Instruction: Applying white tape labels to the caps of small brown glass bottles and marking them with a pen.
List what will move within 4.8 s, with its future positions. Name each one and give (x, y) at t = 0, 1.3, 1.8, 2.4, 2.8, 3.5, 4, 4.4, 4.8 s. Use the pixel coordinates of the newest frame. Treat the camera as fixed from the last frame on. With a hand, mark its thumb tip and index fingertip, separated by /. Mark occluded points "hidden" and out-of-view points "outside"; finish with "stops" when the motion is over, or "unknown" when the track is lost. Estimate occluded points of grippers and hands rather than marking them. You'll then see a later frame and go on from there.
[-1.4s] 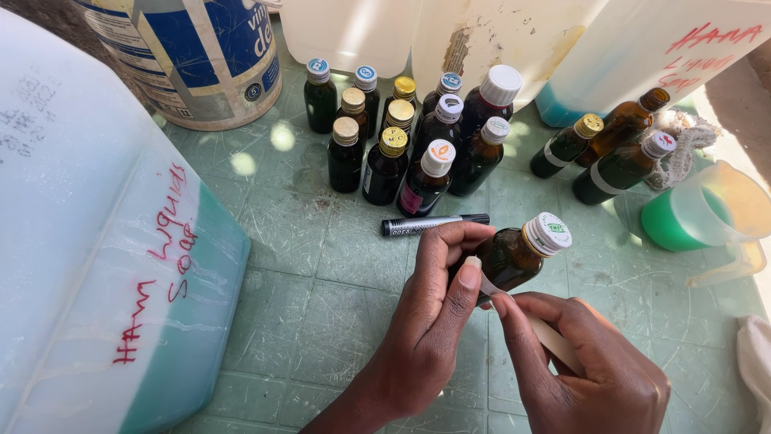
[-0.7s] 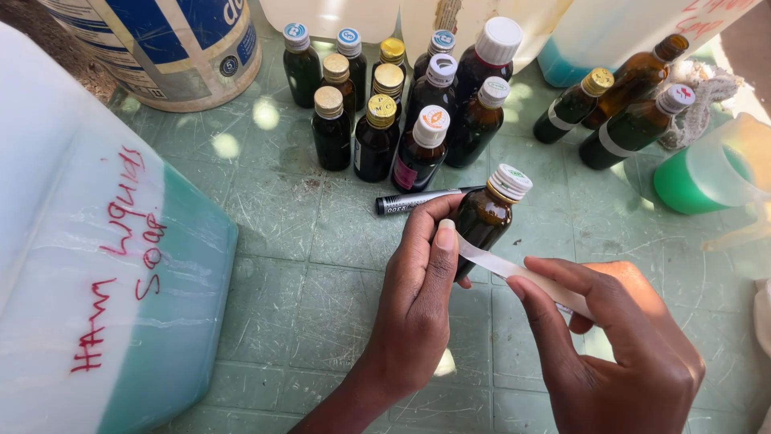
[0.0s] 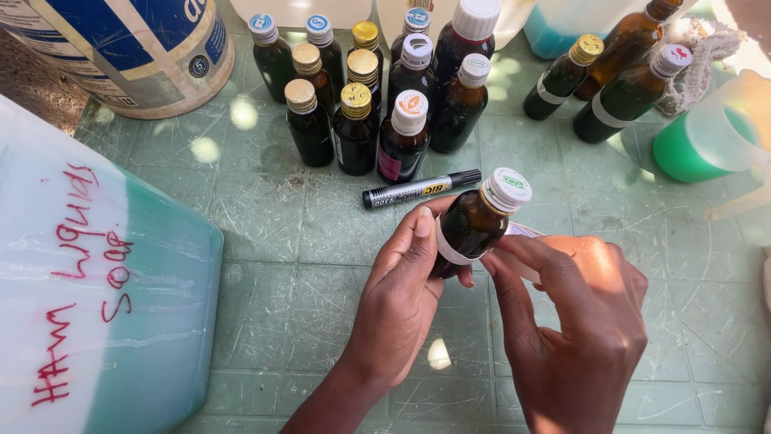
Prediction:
small brown bottle with green-printed white cap: (475, 223) (488, 221) (501, 238) (499, 244) (507, 251) (485, 236) (500, 249) (546, 211) (582, 160)
roll of white masking tape: (530, 251) (543, 265) (549, 294) hidden hidden (601, 280) (628, 307) (629, 311) (643, 314)
left hand: (426, 218)/(474, 208) (492, 253)/(495, 210) (516, 270)/(490, 216) (521, 278)/(483, 223) (533, 283)/(495, 227) (525, 268)/(493, 215) (551, 271)/(517, 235) (570, 247)/(560, 169) (617, 190)/(591, 165)
right hand: (495, 250)/(504, 250) (524, 273)/(512, 235) (520, 277)/(523, 261) (521, 279)/(505, 267) (535, 288)/(526, 267) (661, 274)/(658, 270) (671, 296)/(665, 298) (674, 301)/(666, 304) (706, 308)/(694, 306)

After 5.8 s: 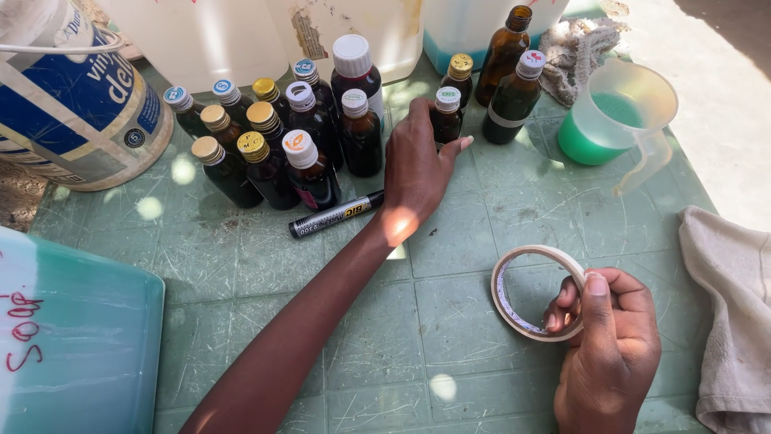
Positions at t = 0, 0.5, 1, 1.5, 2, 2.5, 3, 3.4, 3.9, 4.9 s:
roll of white masking tape: (538, 293) (537, 294) (533, 293) (530, 293) (524, 299) (454, 352) (393, 368) (376, 384) (309, 397) (328, 354)
left hand: (469, 141)/(438, 115) (474, 146)/(443, 113) (475, 151)/(445, 113) (469, 152)/(445, 112) (489, 194)/(468, 143) (417, 322)/(446, 296) (362, 334)/(380, 302) (325, 365)/(350, 300) (311, 356)/(291, 361) (317, 385)/(282, 394)
right hand: (595, 279)/(590, 279) (591, 280)/(590, 279) (590, 278)/(584, 278) (586, 277)/(582, 277) (577, 280)/(571, 284) (500, 338)/(500, 329) (498, 340)/(503, 319) (445, 353)/(470, 316) (372, 369)/(422, 257) (389, 388)/(381, 317)

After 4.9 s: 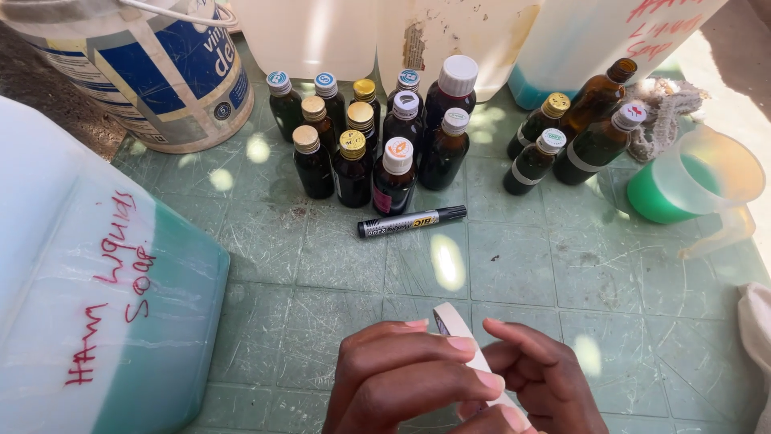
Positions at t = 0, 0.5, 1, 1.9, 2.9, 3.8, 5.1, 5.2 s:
roll of white masking tape: (470, 358) (476, 371) (553, 358) (588, 317) (589, 330) (583, 331) (568, 343) (568, 341)
brown bottle with pink label and orange-printed white cap: (393, 178) (393, 178) (393, 178) (405, 177) (460, 270) (451, 276) (514, 214) (520, 211)
left hand: (507, 388)/(494, 391) (498, 431)/outside (519, 388)/(511, 407) (430, 165)/(412, 135) (492, 279)/(479, 250) (488, 308)/(464, 274) (443, 174)/(541, 202) (450, 181)/(545, 200)
right hand: (507, 401)/(488, 331) (510, 395)/(505, 342) (570, 376)/(574, 356) (610, 321)/(609, 320) (615, 340)/(614, 334) (624, 345)/(620, 339) (513, 306)/(538, 321) (508, 303)/(536, 316)

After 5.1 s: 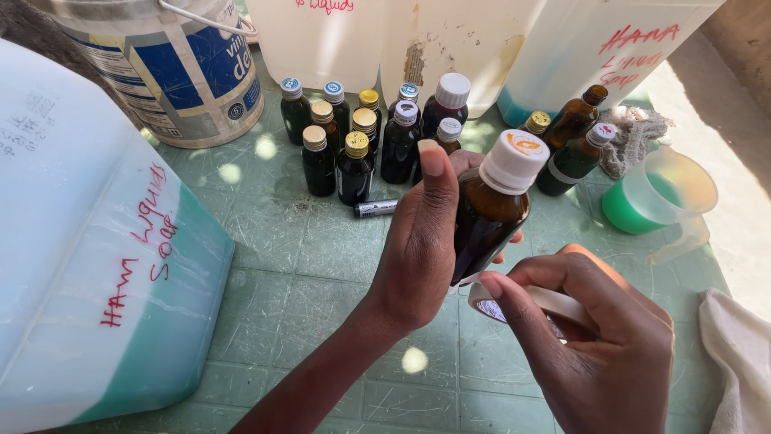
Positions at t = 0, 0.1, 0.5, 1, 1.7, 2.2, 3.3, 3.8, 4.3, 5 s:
roll of white masking tape: (530, 311) (529, 309) (531, 301) (525, 308) (510, 303) (516, 301) hidden hidden (617, 266) (627, 258)
brown bottle with pink label and orange-printed white cap: (492, 211) (494, 207) (502, 209) (495, 208) (496, 206) (502, 201) (516, 208) (524, 214) (526, 225) (542, 218)
left hand: (425, 155)/(510, 191) (431, 159)/(513, 189) (439, 162)/(525, 183) (426, 166)/(521, 179) (433, 180)/(515, 188) (507, 221)/(518, 189) (498, 207)/(515, 169) (480, 213)/(521, 168) (446, 204)/(537, 179) (576, 294)/(521, 178)
right hand: (484, 279)/(506, 294) (479, 276)/(504, 290) (471, 271)/(509, 285) (472, 258)/(505, 293) (468, 255)/(495, 282) (485, 251)/(505, 276) unknown

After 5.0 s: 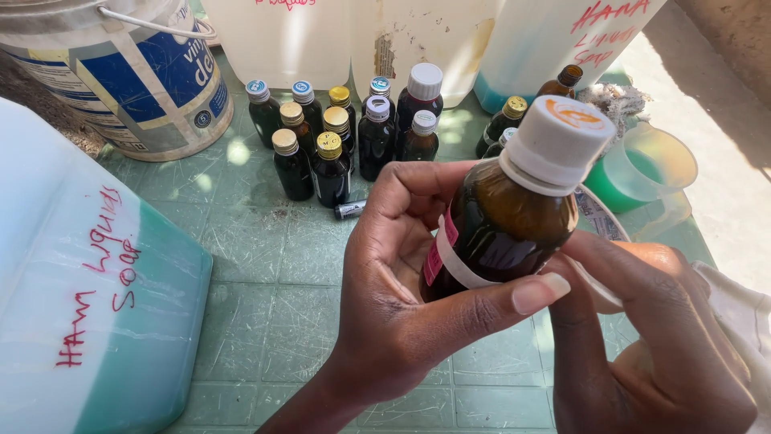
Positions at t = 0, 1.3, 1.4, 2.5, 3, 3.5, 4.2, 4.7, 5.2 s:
roll of white masking tape: (599, 247) (538, 288) (545, 282) (694, 330) (716, 339) (712, 345) (680, 340) (591, 317) (530, 297)
brown bottle with pink label and orange-printed white cap: (506, 217) (478, 262) (480, 267) (578, 184) (573, 182) (579, 180) (564, 181) (553, 181) (553, 181)
left hand: (541, 295)/(485, 175) (521, 312)/(462, 211) (522, 315)/(462, 212) (603, 221)/(574, 166) (596, 209)/(570, 169) (599, 203)/(572, 154) (644, 224)/(656, 168) (384, 197)/(401, 179) (302, 249)/(345, 245)
right hand: (555, 241)/(566, 250) (552, 294)/(546, 286) (562, 290)/(557, 285) (749, 324)/(736, 323) (755, 331)/(724, 349) (747, 338)/(734, 342) (716, 335)/(714, 335) (621, 315)/(620, 312) (556, 294)/(556, 286)

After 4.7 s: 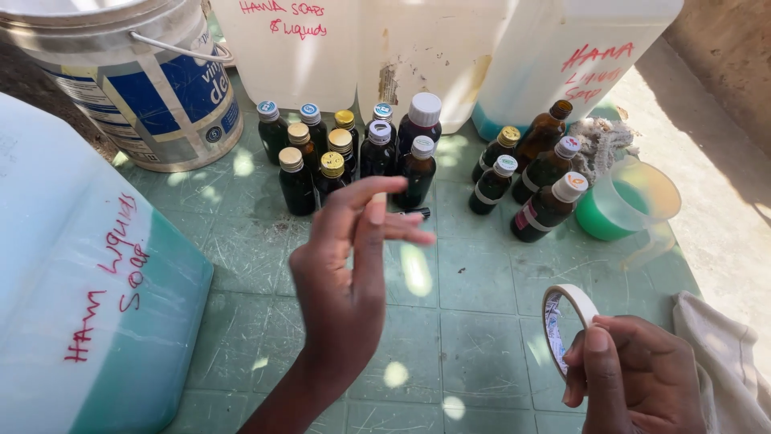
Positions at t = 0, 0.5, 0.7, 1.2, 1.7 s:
roll of white masking tape: (572, 333) (517, 312) (490, 307) (480, 310) (493, 313)
left hand: (382, 210)/(398, 195) (304, 255)/(344, 254) (315, 252)/(338, 297) (364, 272)/(370, 299) (309, 251)/(383, 246)
right hand: (600, 331)/(599, 329) (541, 309)/(541, 302) (508, 310)/(506, 290) (503, 318)/(497, 294) (509, 318)/(507, 288)

